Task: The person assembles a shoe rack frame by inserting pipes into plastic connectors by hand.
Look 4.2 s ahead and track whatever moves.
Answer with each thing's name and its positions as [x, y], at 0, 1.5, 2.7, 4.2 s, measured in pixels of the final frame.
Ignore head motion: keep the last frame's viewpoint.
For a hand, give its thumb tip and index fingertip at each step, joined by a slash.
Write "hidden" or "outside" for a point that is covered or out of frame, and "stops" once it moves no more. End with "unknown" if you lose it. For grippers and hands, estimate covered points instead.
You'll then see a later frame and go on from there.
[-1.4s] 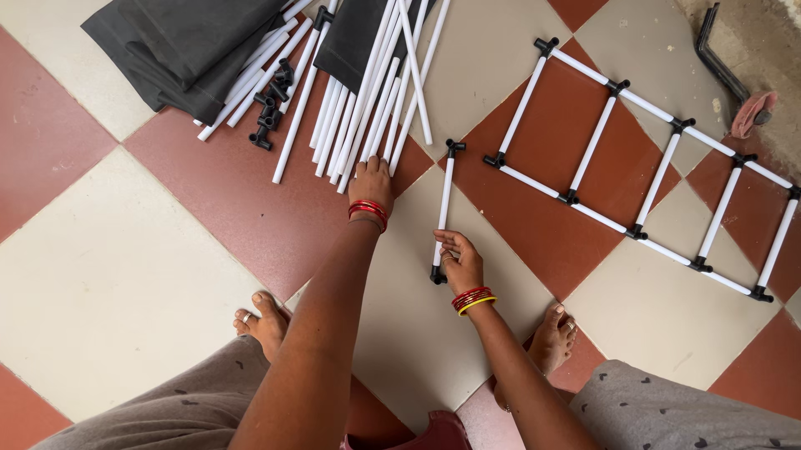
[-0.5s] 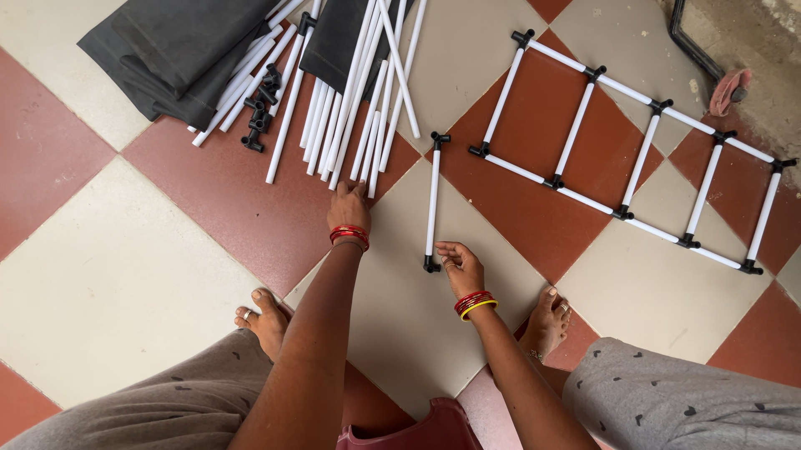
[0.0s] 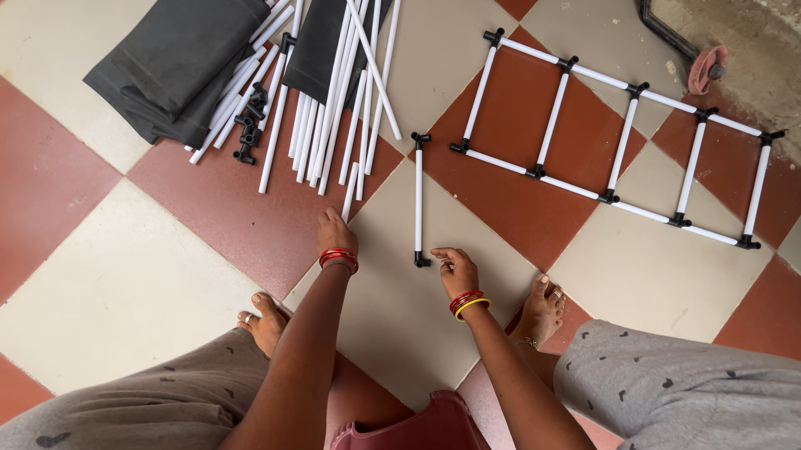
short white pipe: [350, 191] [393, 257] hidden [396, 246]
left hand: [341, 229]/[336, 220] [381, 268]/[371, 267] [401, 266]/[393, 250] [363, 233]/[352, 251]
right hand: [445, 265]/[434, 252] [420, 276]/[407, 248] [401, 271]/[405, 248] [396, 256]/[395, 248]

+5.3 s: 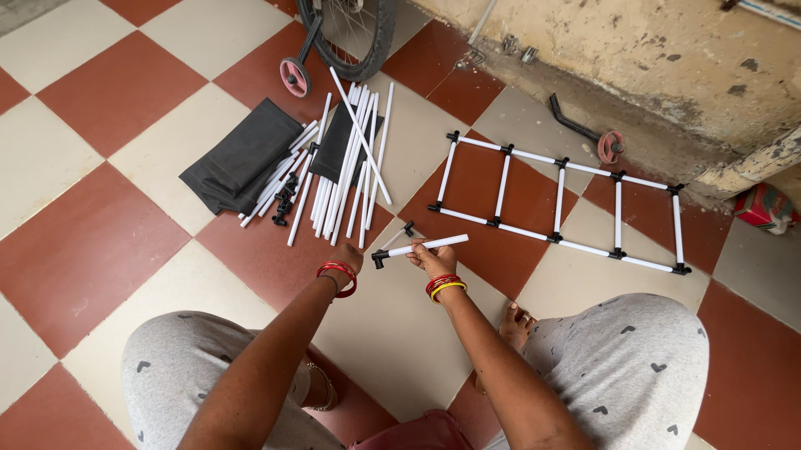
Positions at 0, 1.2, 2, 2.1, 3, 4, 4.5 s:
white pipe with black connectors on both ends: [393, 240] [346, 194] [353, 188] [352, 189] [352, 173] [362, 169] [369, 183]
short white pipe: [427, 245] [407, 229] [387, 236] [387, 238] [387, 226] stops
left hand: [359, 255]/[353, 256] [346, 212]/[358, 229] [338, 204]/[344, 223] [340, 205]/[346, 224] [341, 192]/[349, 211] [347, 194]/[354, 207] [349, 194]/[351, 212]
right hand: [416, 244]/[414, 243] [425, 228]/[454, 197] [407, 242]/[405, 236] [412, 242]/[405, 241] [404, 231]/[404, 226] [403, 226]/[404, 230] [413, 232]/[410, 233]

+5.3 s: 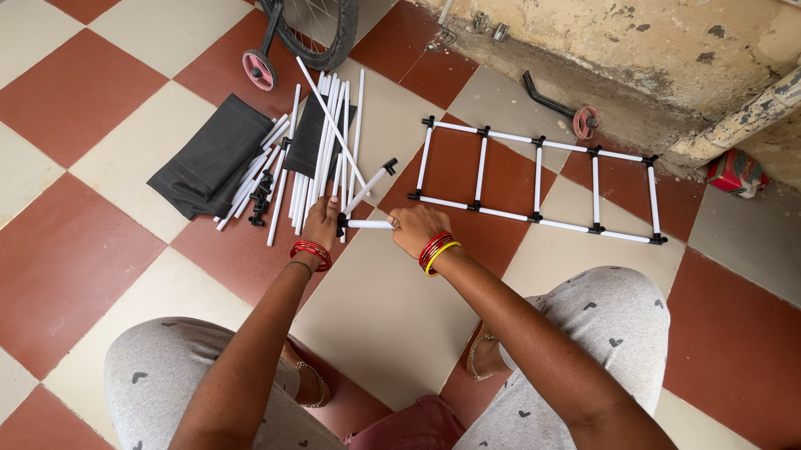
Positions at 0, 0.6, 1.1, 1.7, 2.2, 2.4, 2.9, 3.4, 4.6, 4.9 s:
white pipe with black connectors on both ends: [367, 190] [374, 208] [380, 224] [395, 225] [390, 225] [389, 223] [393, 222] [396, 220] [408, 228] [408, 229]
short white pipe: [380, 225] [384, 227] [349, 186] [329, 178] [321, 174] [313, 175] [316, 182] [328, 210] [353, 209] [355, 209]
left hand: [334, 196]/[338, 208] [355, 235]/[352, 228] [331, 220]/[333, 226] [333, 216]/[341, 224] [329, 214]/[335, 222] [326, 215]/[333, 223] [328, 219]/[321, 213] [335, 237]/[335, 222] [347, 253]/[349, 233] [350, 252]/[349, 233]
right hand: [398, 222]/[395, 229] [391, 214]/[395, 218] [446, 202]/[450, 193] [459, 202]/[459, 204] [452, 207]/[449, 210] [451, 203]/[449, 198] [452, 210]/[451, 197] [457, 232]/[457, 211] [453, 254]/[464, 231] [454, 254]/[465, 230]

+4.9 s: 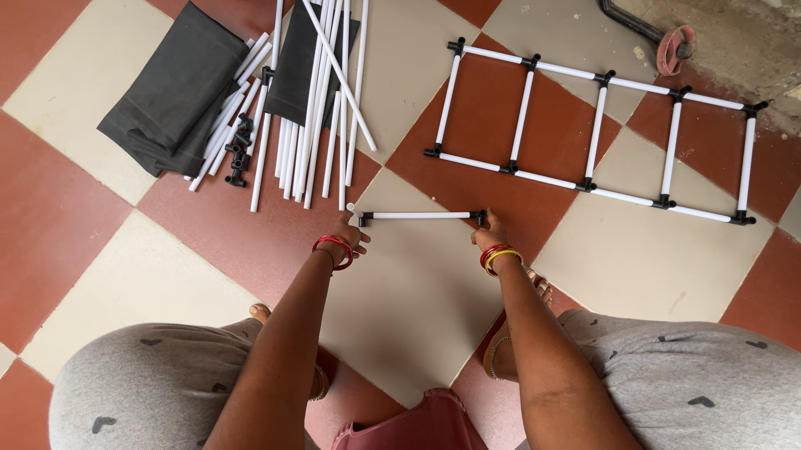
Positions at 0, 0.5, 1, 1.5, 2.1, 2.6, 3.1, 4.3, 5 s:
short white pipe: hidden hidden [217, 170] [217, 170] [231, 159] [232, 173] [248, 184] [394, 208] [478, 217]
left hand: [352, 240]/[350, 212] [348, 236]/[339, 212] [329, 234]/[331, 220] [270, 217]/[271, 207] [244, 209]/[224, 187] [240, 214]/[229, 202] [263, 231]/[248, 220] [360, 229]/[368, 210] [338, 254]/[342, 207]
right hand: [476, 241]/[490, 208] [458, 227]/[468, 208] [380, 253]/[375, 244] [323, 240]/[318, 226] [309, 242]/[304, 233] [320, 247]/[316, 241] [320, 246]/[315, 240] [410, 187]/[412, 188] [485, 203]/[487, 201]

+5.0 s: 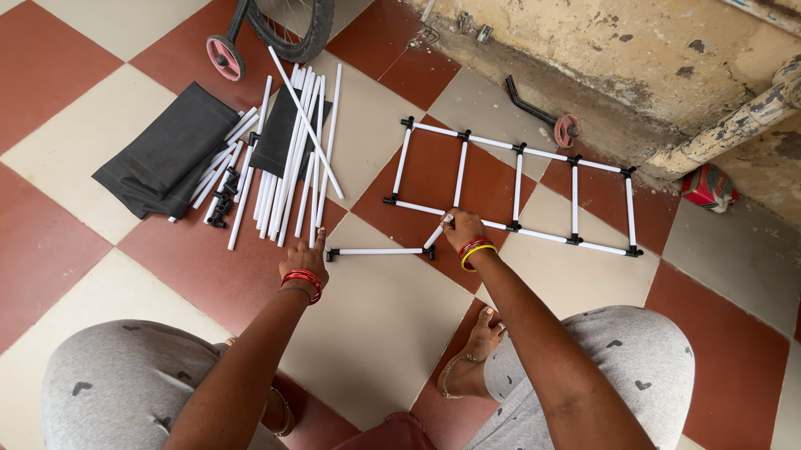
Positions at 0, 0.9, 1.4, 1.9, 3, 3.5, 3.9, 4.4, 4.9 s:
white pipe with black connectors on both ends: [379, 251] [379, 245] [380, 246] [385, 244] [382, 200] [314, 241] hidden hidden hidden
short white pipe: [323, 241] [322, 237] [322, 238] [322, 249] [423, 239] [370, 283] [340, 273] [336, 305] [330, 312]
short white pipe: [438, 231] [442, 231] [438, 234] [444, 234] [409, 187] [373, 199] [377, 210] [356, 216] [352, 227]
left hand: [315, 270]/[321, 228] [308, 269]/[317, 225] [308, 272]/[318, 229] [316, 254]/[317, 243] [327, 234]/[323, 227] [305, 181]/[310, 191] [317, 177]/[324, 193] [306, 176]/[312, 205] [312, 180]/[320, 199]
right hand: [443, 222]/[444, 222] [451, 223]/[451, 220] [440, 231]/[442, 230] [441, 235]/[445, 229] [427, 197]/[427, 187] [409, 209]/[402, 195] [400, 223]/[399, 210] [380, 232]/[371, 215] [370, 223]/[357, 243]

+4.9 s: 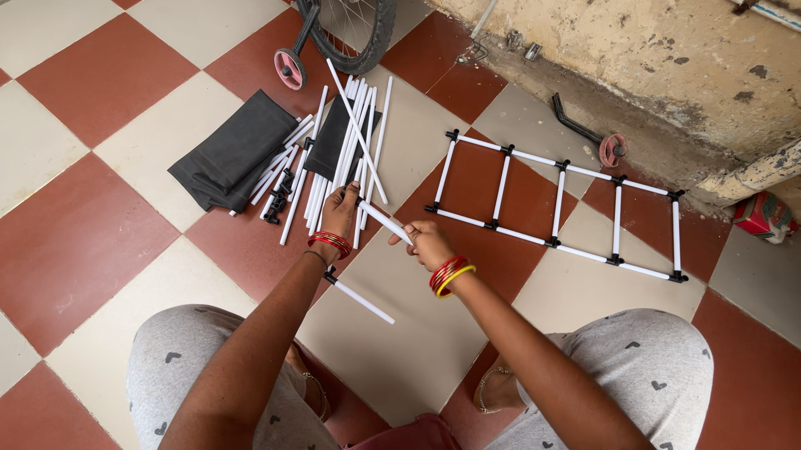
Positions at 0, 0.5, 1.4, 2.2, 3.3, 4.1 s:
short white pipe: [364, 302] [360, 270] [362, 293] [358, 294] [361, 257] [346, 233]
short white pipe: [389, 225] [393, 217] [392, 222] [390, 215] [459, 198] [466, 214]
left hand: [356, 181]/[361, 199] [357, 178]/[361, 190] [362, 178]/[366, 195] [363, 169]/[369, 186] [363, 265]/[349, 251] [344, 254]/[353, 249]
right hand: [407, 223]/[393, 241] [412, 218]/[411, 222] [407, 226]/[408, 241] [408, 225]/[403, 237] [469, 212]/[458, 217] [467, 224]/[461, 227]

